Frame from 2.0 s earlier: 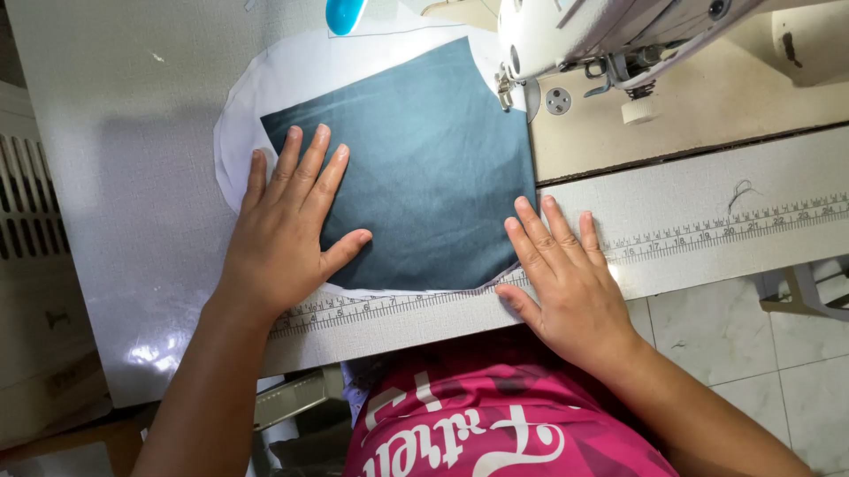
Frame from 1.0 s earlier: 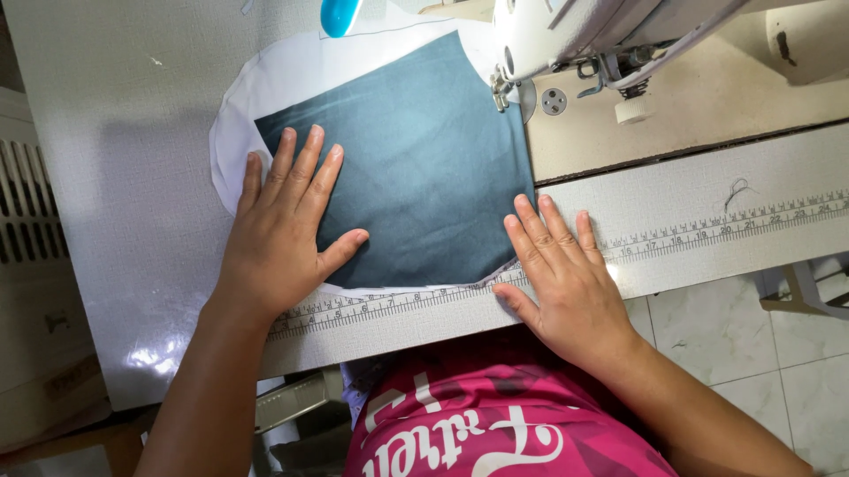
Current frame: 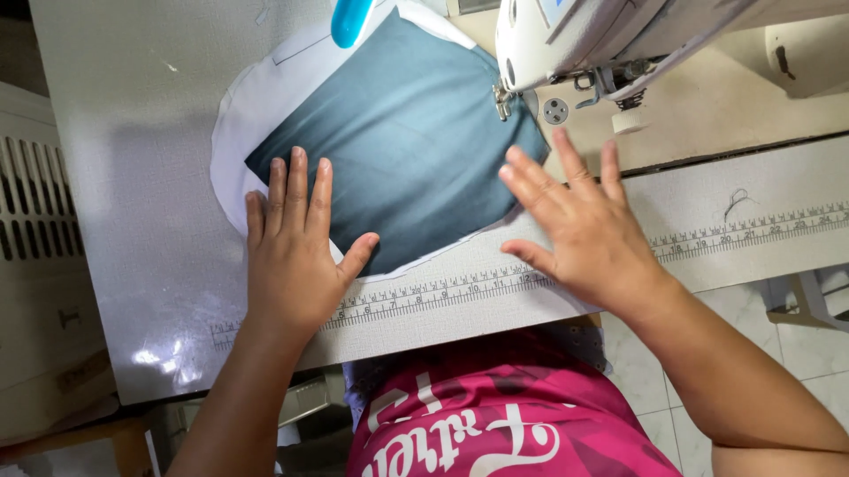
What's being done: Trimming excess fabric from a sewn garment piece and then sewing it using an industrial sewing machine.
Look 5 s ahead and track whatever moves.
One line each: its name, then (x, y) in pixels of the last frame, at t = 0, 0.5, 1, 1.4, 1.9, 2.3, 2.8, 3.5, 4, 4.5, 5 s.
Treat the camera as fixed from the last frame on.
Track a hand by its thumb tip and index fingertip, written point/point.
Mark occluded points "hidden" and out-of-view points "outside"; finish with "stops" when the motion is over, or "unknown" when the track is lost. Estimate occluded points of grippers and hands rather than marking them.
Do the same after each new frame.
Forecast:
teal and white layered fabric piece: (385, 146) (387, 145) (394, 148) (395, 156) (400, 158) (407, 158) (414, 156) (419, 152) (420, 143) (413, 142) (408, 148)
left hand: (374, 237)/(324, 163) (383, 269)/(354, 205) (373, 226)/(354, 157) (398, 252)/(358, 181) (395, 220)/(387, 154) (401, 238)/(376, 168) (441, 152)/(449, 81) (462, 132)/(469, 72) (431, 138)/(419, 62) (404, 157)/(383, 78) (382, 281)/(396, 212)
right hand: (500, 252)/(502, 167) (498, 246)/(488, 170) (527, 218)/(513, 161) (500, 268)/(485, 210) (538, 229)/(517, 177) (504, 274)/(493, 208) (533, 226)/(522, 166) (484, 276)/(481, 196) (510, 255)/(507, 180) (496, 257)/(495, 179) (529, 243)/(513, 182)

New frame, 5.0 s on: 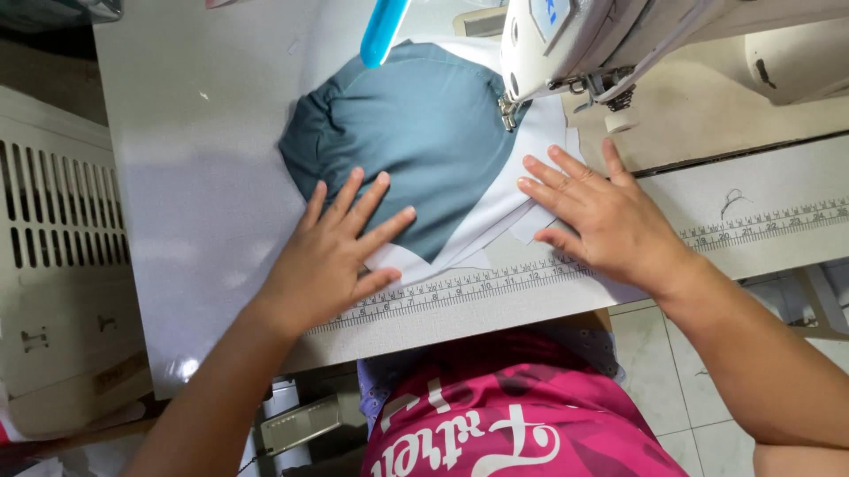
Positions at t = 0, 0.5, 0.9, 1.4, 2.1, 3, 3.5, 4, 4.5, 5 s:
teal and white layered fabric piece: (424, 152) (435, 165) (437, 154) (429, 148) (432, 136) (431, 135) (426, 132) (410, 131) (427, 175) (444, 180)
left hand: (401, 274)/(414, 211) (459, 349)/(464, 276) (492, 263)/(481, 211) (444, 208)/(411, 130) (407, 246)/(418, 236) (472, 253)/(479, 268) (467, 188)/(444, 112) (464, 218)/(404, 142) (478, 300)/(460, 230) (481, 181)/(479, 120)
right hand: (536, 237)/(520, 182) (543, 237)/(523, 191) (510, 272)/(495, 212) (527, 260)/(514, 196) (541, 205)/(543, 198) (572, 128)/(569, 122) (535, 180)/(533, 170) (522, 206)/(519, 177) (572, 124)/(566, 124) (570, 174)/(535, 164)

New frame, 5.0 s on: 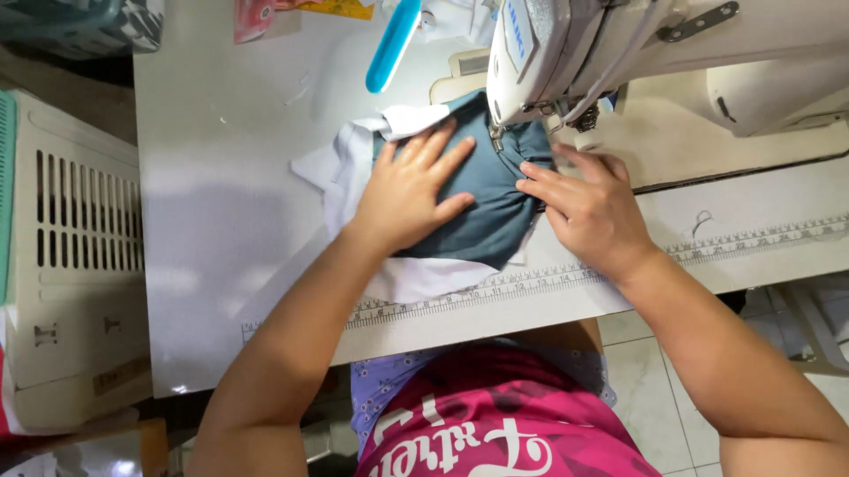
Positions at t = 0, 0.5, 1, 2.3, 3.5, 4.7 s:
teal and white layered fabric piece: (438, 196) (438, 188) (443, 178) (443, 162) (459, 166) (453, 156)
left hand: (471, 197)/(470, 144) (453, 197)/(422, 133) (444, 203)/(414, 138) (435, 269)/(414, 213) (467, 222)/(479, 171) (463, 278)/(468, 219)
right hand: (551, 192)/(519, 182) (549, 209)/(502, 185) (559, 217)/(507, 187) (538, 206)/(499, 180) (567, 233)/(506, 199) (583, 214)/(521, 181)

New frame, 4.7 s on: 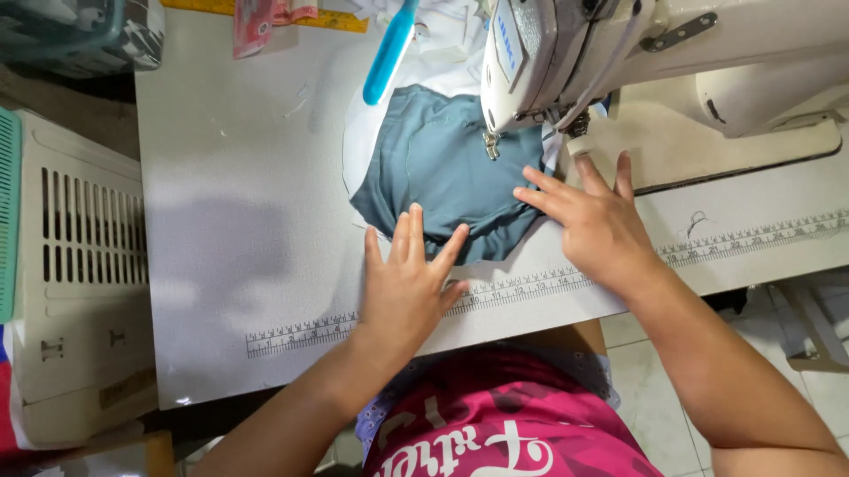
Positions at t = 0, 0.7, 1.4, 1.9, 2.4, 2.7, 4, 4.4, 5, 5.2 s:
teal and white layered fabric piece: (451, 166) (438, 152) (447, 175) (463, 179) (459, 168) (479, 162) (460, 156) stops
left hand: (464, 285)/(467, 227) (459, 239)/(454, 182) (486, 252)/(479, 192) (487, 246)/(480, 212) (473, 234)/(470, 178) (488, 226)/(474, 170) (499, 231)/(488, 183) (489, 237)/(475, 206) (241, 299)/(257, 310) (406, 209)/(416, 204)
right hand: (582, 219)/(519, 188) (581, 202)/(522, 173) (551, 224)/(496, 190) (544, 218)/(492, 191) (538, 227)/(490, 199) (585, 199)/(529, 173) (570, 195)/(510, 169) (603, 178)/(548, 158) unknown

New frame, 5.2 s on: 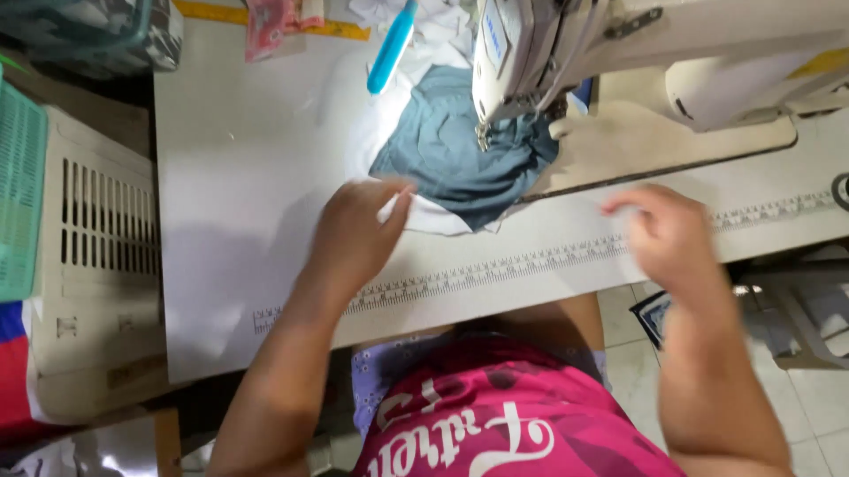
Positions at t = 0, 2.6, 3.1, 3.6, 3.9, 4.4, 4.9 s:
teal and white layered fabric piece: (454, 148) (433, 129) (433, 123) (421, 145) (430, 149) (413, 159) (338, 189)
left hand: (409, 192)/(417, 190) (475, 162)/(446, 100) (475, 159)/(449, 98) (449, 181)/(421, 123) (485, 138)/(452, 89) (471, 170)/(438, 102) (384, 218)/(372, 143)

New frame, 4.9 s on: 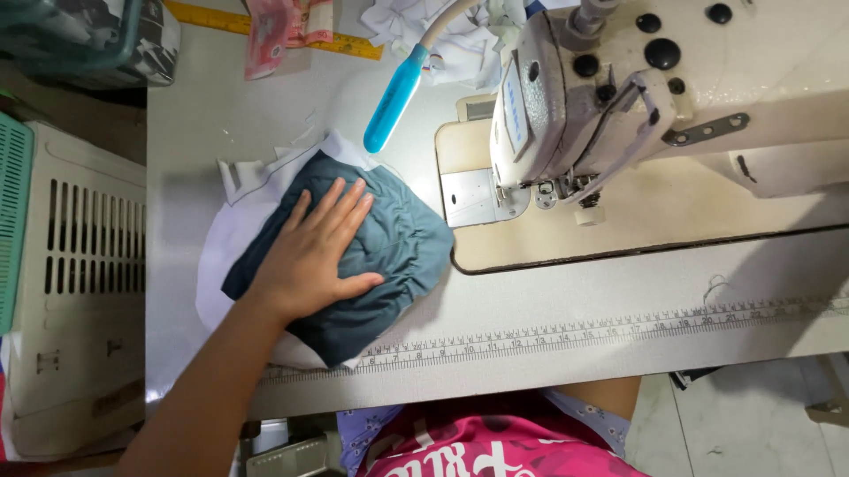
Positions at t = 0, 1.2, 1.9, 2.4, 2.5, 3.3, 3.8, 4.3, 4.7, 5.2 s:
teal and white layered fabric piece: (329, 254) (301, 263) (304, 273) (303, 273) (299, 276) (287, 280) (286, 284) (277, 245) (294, 236) (304, 233)
black-handled tailor's scissors: hidden outside (498, 340) (513, 326) (507, 320) (465, 299) (541, 324) (624, 464) (460, 366) (444, 318)
left hand: (379, 284)/(371, 200) (367, 275)/(356, 228) (368, 312)/(342, 234) (369, 278)/(356, 276) (358, 267)/(349, 275) (330, 256)/(330, 267) (381, 332)/(388, 318) (305, 273)/(305, 274) (285, 254)/(297, 246) (287, 254)/(304, 230)
right hand: (836, 22)/outside outside (537, 430)/(530, 386) (551, 424)/(563, 355) (553, 415)/(557, 348) (528, 366)/(514, 323) (558, 393)/(558, 360) outside (495, 461)/(490, 420) (461, 416)/(479, 384)

